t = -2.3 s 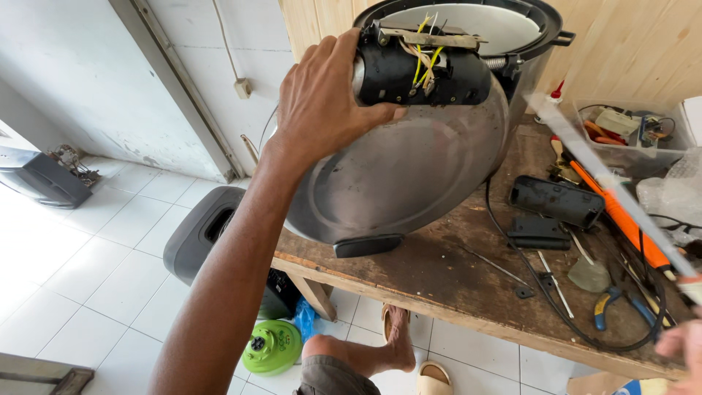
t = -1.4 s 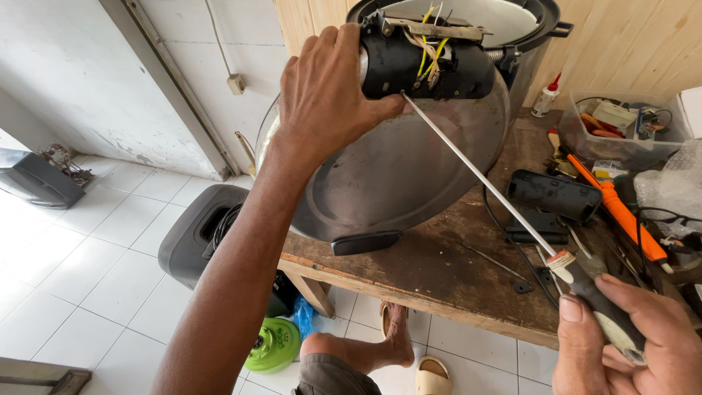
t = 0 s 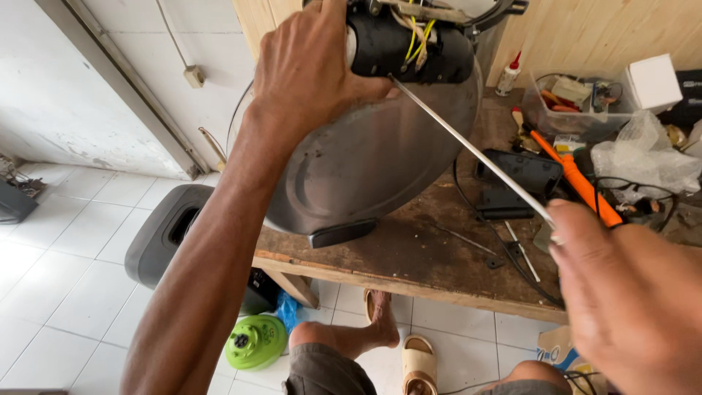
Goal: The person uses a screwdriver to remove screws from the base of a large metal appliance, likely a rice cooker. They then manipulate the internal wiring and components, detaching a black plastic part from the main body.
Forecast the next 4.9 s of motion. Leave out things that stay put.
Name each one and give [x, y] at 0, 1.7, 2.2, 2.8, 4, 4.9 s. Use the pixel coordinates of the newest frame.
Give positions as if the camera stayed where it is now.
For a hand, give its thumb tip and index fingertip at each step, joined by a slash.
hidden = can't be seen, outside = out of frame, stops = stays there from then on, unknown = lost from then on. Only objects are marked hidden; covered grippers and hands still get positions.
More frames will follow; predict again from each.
long screwdriver with black and cream handle: [524, 197] [567, 188] [565, 191] [595, 180] [546, 197] [507, 202]
round metal rice cooker lid with black hinge and wires: [362, 137] [366, 133] [365, 132] [375, 129] [365, 131] [350, 132]
left hand: [398, 91]/[346, 21] [417, 82]/[372, 23] [415, 84]/[374, 15] [430, 82]/[411, 24] [399, 84]/[373, 24] [367, 87]/[321, 14]
right hand: [546, 318]/[558, 213] [613, 223]/[608, 213] [597, 241]/[603, 239] [633, 208]/[632, 195] [587, 242]/[599, 203] [547, 283]/[613, 265]

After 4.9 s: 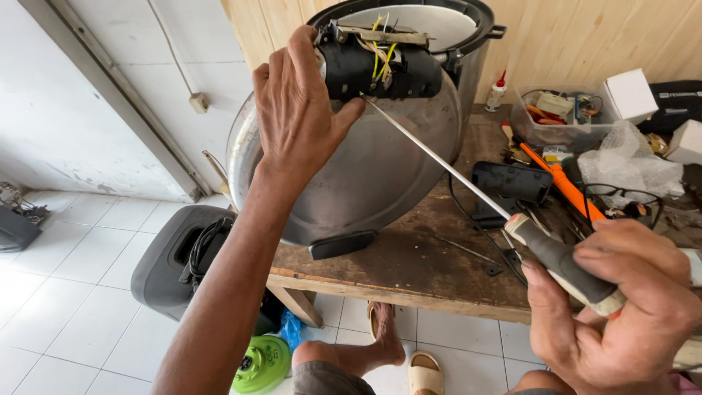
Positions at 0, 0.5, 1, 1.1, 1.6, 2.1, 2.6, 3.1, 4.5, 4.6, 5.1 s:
long screwdriver with black and cream handle: [491, 204] [499, 192] [500, 197] [501, 197] [519, 192] [510, 149] [384, 81] [349, 93] [672, 174] outside outside
round metal rice cooker lid with black hinge and wires: [347, 148] [343, 149] [347, 147] [345, 147] [348, 147] [353, 148] [353, 155] [356, 146] [317, 159] [319, 157] [305, 190]
left hand: [360, 107]/[317, 46] [359, 107]/[314, 48] [364, 102]/[322, 43] [363, 101]/[323, 46] [372, 101]/[343, 42] [388, 102]/[354, 46] [390, 97]/[351, 61] [381, 94]/[354, 57] [324, 156]/[311, 150] [331, 168]/[320, 163] [433, 314]/[437, 321]
right hand: [532, 276]/[588, 255] [548, 273]/[583, 249] [568, 268]/[591, 220] [579, 253]/[591, 226] [568, 235]/[574, 210] [484, 200]/[498, 215] [386, 105]/[400, 102] [386, 107]/[389, 112] [618, 211]/[624, 200] [650, 216]/[655, 206] outside

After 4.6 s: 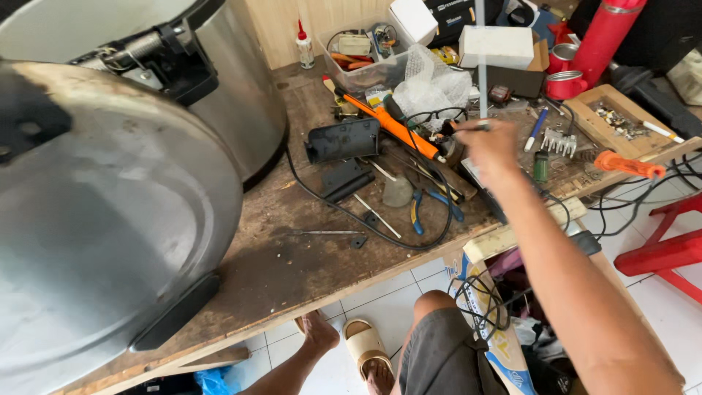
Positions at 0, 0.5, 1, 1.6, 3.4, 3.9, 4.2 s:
long screwdriver with black and cream handle: [484, 99] [525, 84] [528, 88] [546, 78] [388, 280] [236, 280] [229, 284]
round metal rice cooker lid with black hinge and wires: [82, 219] [122, 246] [132, 242] [146, 234] [52, 234] [14, 254] [13, 258]
left hand: [109, 227]/[94, 223] [336, 299]/[343, 302] unknown
right hand: [458, 142]/[458, 131] [511, 113]/[508, 109] [507, 116]/[508, 111] [518, 99]/[519, 94] [417, 324]/[421, 300] [301, 333]/[305, 307] [293, 332]/[294, 311]

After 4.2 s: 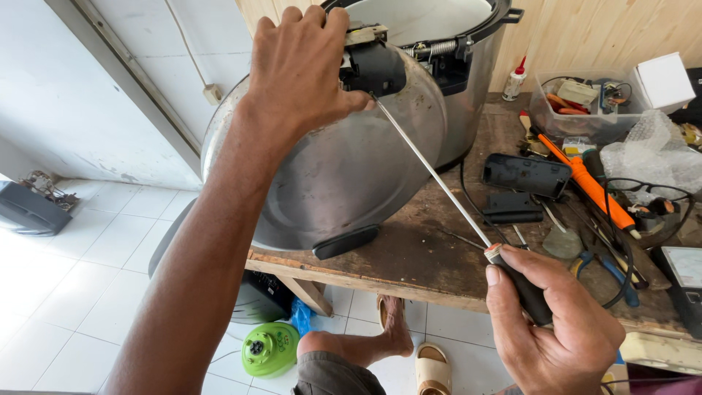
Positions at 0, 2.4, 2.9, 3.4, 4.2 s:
long screwdriver with black and cream handle: [468, 218] [507, 192] [505, 188] [541, 185] [508, 206]
round metal rice cooker lid with black hinge and wires: [329, 151] hidden [330, 159] [327, 167] [328, 157]
right hand: [499, 273]/[510, 258] [547, 227]/[527, 218] [538, 218]/[532, 245] [638, 208]/[604, 170] [550, 301]/[627, 265]

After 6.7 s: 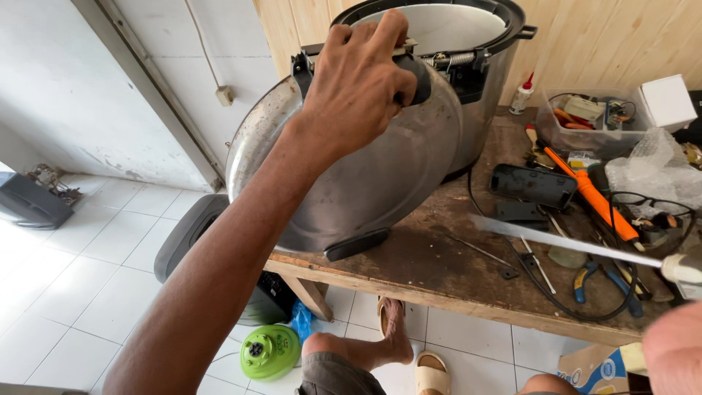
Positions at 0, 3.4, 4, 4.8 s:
long screwdriver with black and cream handle: hidden [556, 206] [514, 212] [489, 179]
round metal rice cooker lid with black hinge and wires: [351, 156] [369, 151] stops
left hand: [419, 85]/[409, 107] [369, 118]/[367, 42] [360, 108]/[353, 54] [361, 94]/[353, 56]

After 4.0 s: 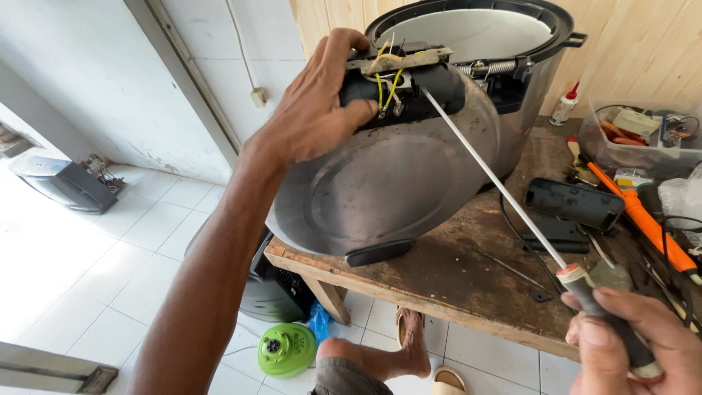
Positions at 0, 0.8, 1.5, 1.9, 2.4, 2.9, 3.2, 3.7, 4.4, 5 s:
long screwdriver with black and cream handle: [540, 236] [513, 197] [477, 90] [488, 68] [406, 134] [477, 59] [477, 77] [505, 102] [578, 91] [536, 73]
round metal rice cooker lid with black hinge and wires: [382, 162] [383, 161] [387, 169] [391, 168] [397, 164] [392, 166] [384, 166] [388, 163] stops
left hand: [373, 115]/[368, 58] [374, 100]/[369, 60] [423, 89]/[417, 70] [424, 86]/[417, 71] [410, 82]/[405, 63] [393, 84]/[390, 65] [390, 84]/[385, 66] [393, 86]/[388, 66] [405, 84]/[399, 65] [402, 84]/[395, 64]
right hand: [598, 322]/[600, 301] [542, 243]/[532, 215] [441, 110]/[453, 107] [456, 101]/[459, 107] [440, 143]/[425, 136] [421, 78]/[442, 92] [418, 93]/[425, 101] [431, 120]/[443, 121] [494, 71]/[499, 72] [457, 81]/[469, 91]

